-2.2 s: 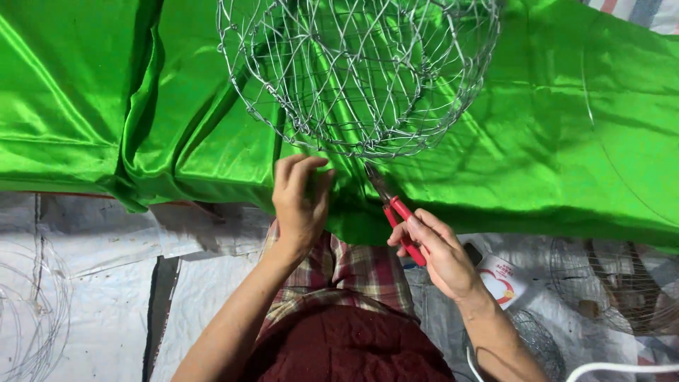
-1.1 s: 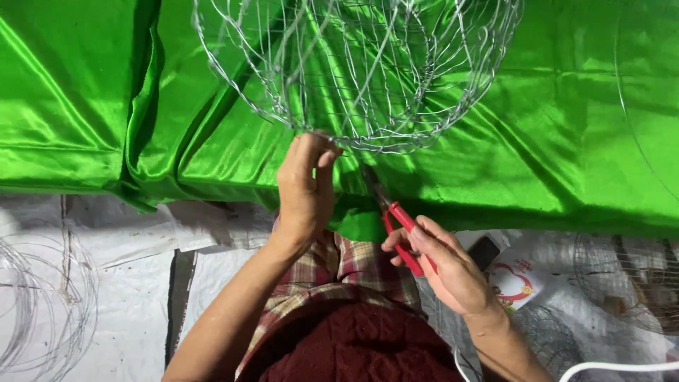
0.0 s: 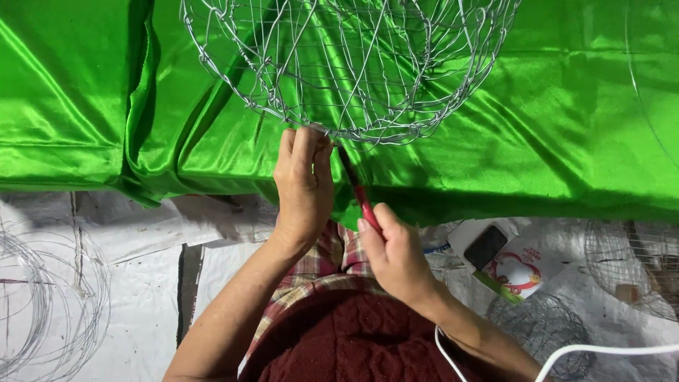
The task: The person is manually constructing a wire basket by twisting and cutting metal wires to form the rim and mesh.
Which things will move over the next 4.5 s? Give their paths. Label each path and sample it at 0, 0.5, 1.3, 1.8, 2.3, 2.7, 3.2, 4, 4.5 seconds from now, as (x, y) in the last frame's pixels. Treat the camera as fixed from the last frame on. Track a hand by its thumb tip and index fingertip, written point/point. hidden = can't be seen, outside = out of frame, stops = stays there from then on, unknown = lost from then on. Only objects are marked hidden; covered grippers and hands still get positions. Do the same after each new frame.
wire mesh basket: (348, 45) (340, 46) outside outside outside outside outside outside outside
red-handled cutting pliers: (361, 196) (350, 187) (495, 143) (508, 171) stops
left hand: (329, 140)/(327, 147) (314, 145)/(315, 146) (340, 100)/(351, 48) (347, 58)/outside (278, 12)/outside (255, 12)/outside outside outside (207, 64)/(113, 1)
right hand: (360, 221)/(360, 236) (352, 221)/(362, 217) (476, 158)/(489, 150) (350, 67)/(397, 35) (329, 20)/(388, 17) outside outside (337, 9)/(388, 11) (367, 157)/(392, 159)

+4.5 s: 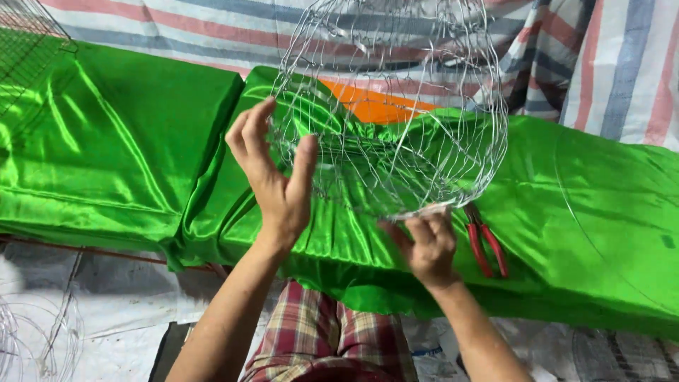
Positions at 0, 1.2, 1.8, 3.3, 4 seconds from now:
wire mesh basket: (389, 106) (396, 151) (401, 151) (400, 135) (399, 137)
left hand: (315, 137)/(272, 98) (318, 187)/(302, 156) (315, 189)/(309, 164) (322, 193)/(309, 168) (324, 199)/(303, 165)
right hand: (385, 220)/(404, 224) (408, 255)/(422, 247) (410, 255)/(425, 252) (484, 212)/(482, 205) (472, 184)/(483, 183)

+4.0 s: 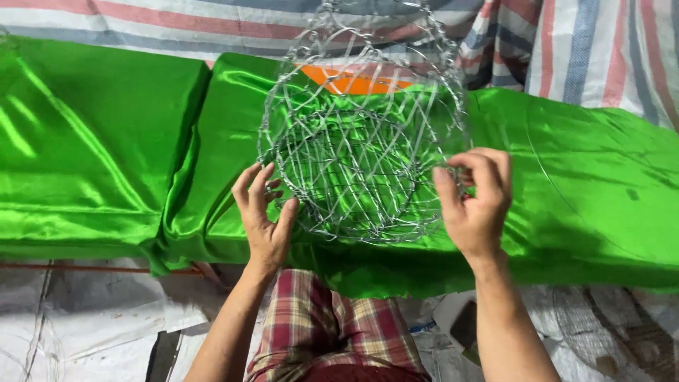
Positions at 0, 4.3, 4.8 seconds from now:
wire mesh basket: (364, 125) (451, 120) hidden
left hand: (296, 196)/(271, 163) (260, 96)/(259, 79) (252, 44)/(248, 38)
right hand: (439, 165)/(449, 164) (610, 9)/(590, 10) unknown

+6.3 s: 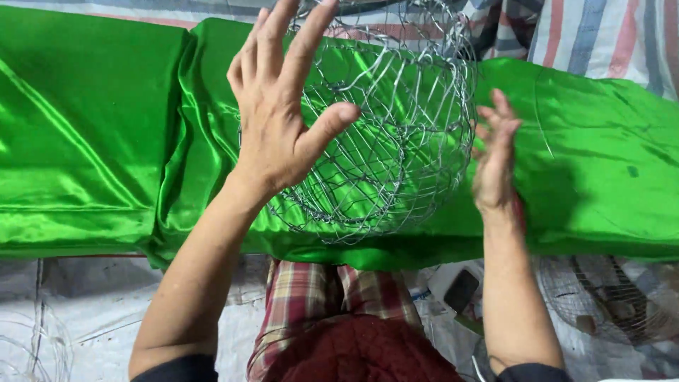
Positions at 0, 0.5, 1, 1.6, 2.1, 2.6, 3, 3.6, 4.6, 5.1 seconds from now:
wire mesh basket: (366, 117) (366, 115) (362, 113) (357, 105) (361, 113) (360, 106) (356, 104) (359, 107) (359, 101) (434, 87)
green satin cloth: (424, 159) (424, 159) (424, 159) (424, 159) (424, 159) (424, 159) (424, 159) (424, 159) (424, 159) (394, 165)
left hand: (356, 115)/(328, 14) (356, 111)/(327, 22) (348, 188)/(287, 126) (345, 216)/(308, 188) (363, 216)/(335, 196) (361, 219)/(331, 205) (361, 217)/(332, 202) (356, 224)/(332, 205) (218, 95)/(223, 76) (201, 163)/(184, 140)
right hand: (513, 129)/(494, 92) (472, 130)/(472, 94) (441, 194)/(468, 148) (412, 202)/(446, 177) (370, 215)/(381, 205) (377, 214)/(385, 197) (378, 215)/(390, 195) (422, 152)/(419, 158) (460, 132)/(482, 96) (522, 142)/(537, 119)

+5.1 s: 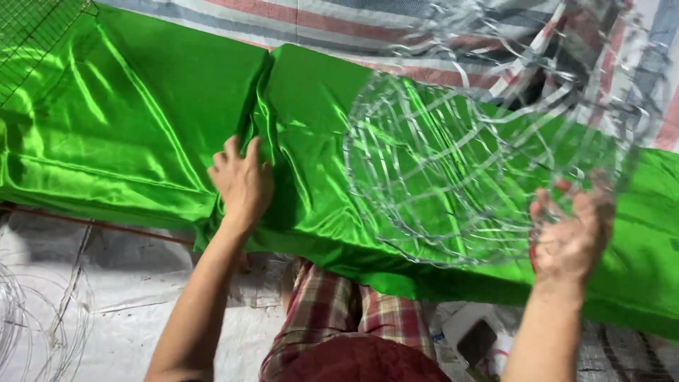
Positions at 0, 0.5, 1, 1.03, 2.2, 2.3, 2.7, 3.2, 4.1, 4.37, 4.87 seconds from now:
wire mesh basket: (499, 133) (552, 166) (501, 140) (494, 139) (425, 140) (428, 141) (417, 133) (416, 131) (411, 130) (418, 133) (432, 133)
green satin cloth: (446, 196) (450, 198) (468, 197) (470, 198) (456, 184) stops
left hand: (271, 162)/(262, 139) (216, 176)/(227, 159) (245, 177)/(241, 155) (248, 176)/(241, 153) (356, 245)/(325, 216) (357, 245)/(325, 217) (352, 246)/(330, 229) (329, 225)/(332, 216) (335, 223)/(331, 216) (337, 221)/(338, 211) (353, 187)/(319, 139)
right hand: (580, 196)/(595, 178) outside/(671, 234) (594, 211)/(598, 197) (584, 209)/(592, 195) (556, 171)/(603, 124) (528, 153)/(575, 87) (456, 147)/(487, 64) (455, 143)/(480, 68) (444, 160)/(479, 81) (466, 146)/(491, 75) (514, 169)/(541, 128)

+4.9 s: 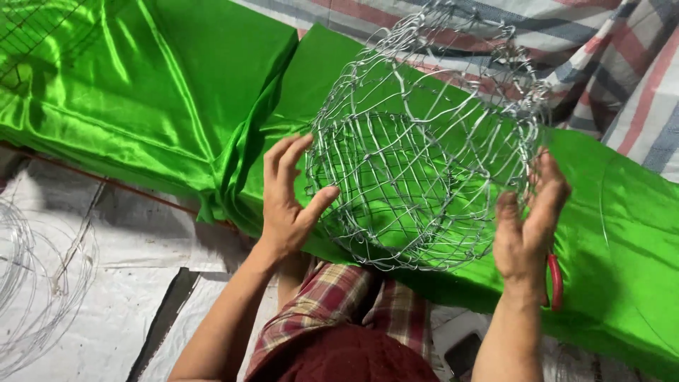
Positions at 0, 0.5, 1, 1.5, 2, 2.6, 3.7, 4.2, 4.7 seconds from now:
wire mesh basket: (426, 143) (416, 142) (392, 140) (418, 156) (438, 164) (437, 158) (440, 173) (430, 170) (440, 181)
left hand: (338, 188)/(309, 136) (331, 177)/(323, 125) (367, 12)/outside (530, 49)/(508, 10) (505, 100)/(488, 30) (518, 94)/(510, 19) unknown
right hand: (506, 191)/(541, 151) (547, 201)/(568, 164) (517, 243)/(502, 221) (528, 242)/(507, 210) (633, 191)/(643, 158) (512, 90)/(515, 24) (542, 76)/(540, 79) (529, 79)/(521, 69) (588, 82)/(586, 49)

